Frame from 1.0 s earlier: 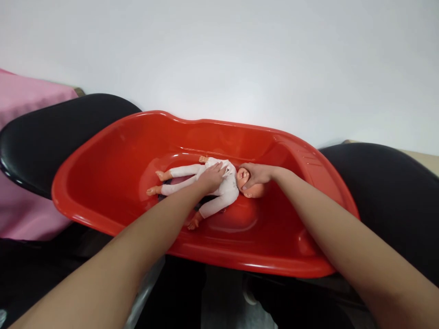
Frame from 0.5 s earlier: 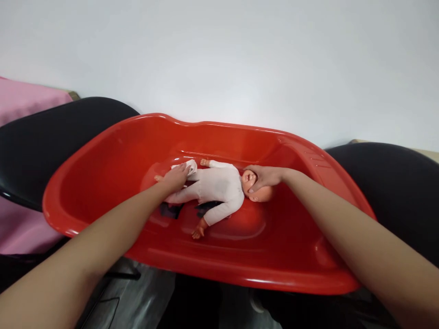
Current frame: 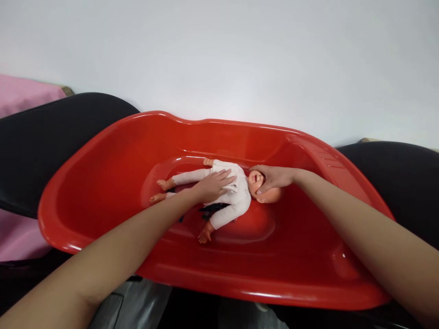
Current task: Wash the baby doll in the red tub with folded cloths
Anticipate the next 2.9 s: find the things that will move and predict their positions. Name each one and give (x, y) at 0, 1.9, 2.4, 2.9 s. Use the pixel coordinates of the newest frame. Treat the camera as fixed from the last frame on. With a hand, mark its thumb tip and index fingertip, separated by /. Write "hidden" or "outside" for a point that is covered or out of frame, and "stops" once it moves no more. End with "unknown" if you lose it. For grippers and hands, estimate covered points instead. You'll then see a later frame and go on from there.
small white washcloth: (225, 179) (188, 172) (212, 165) (207, 176)
left hand: (230, 188)/(235, 178) (192, 177)/(193, 170) (215, 162)/(214, 164) (212, 177)/(214, 167)

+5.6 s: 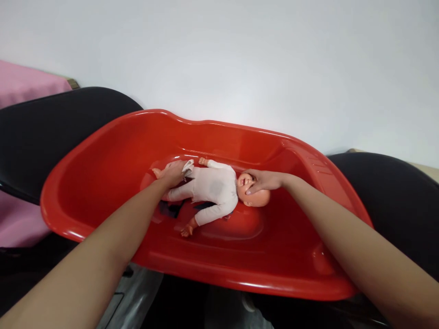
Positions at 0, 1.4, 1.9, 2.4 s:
small white washcloth: hidden (216, 174) (195, 168) (193, 167)

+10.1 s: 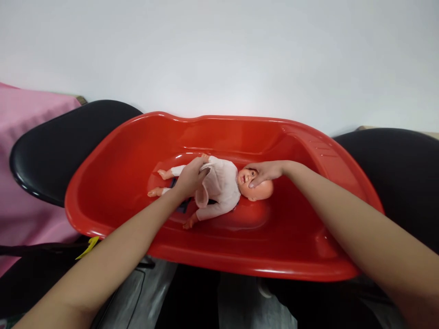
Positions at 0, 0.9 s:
small white washcloth: (207, 183) (182, 168)
left hand: (207, 170)/(210, 168) (191, 176)/(190, 166)

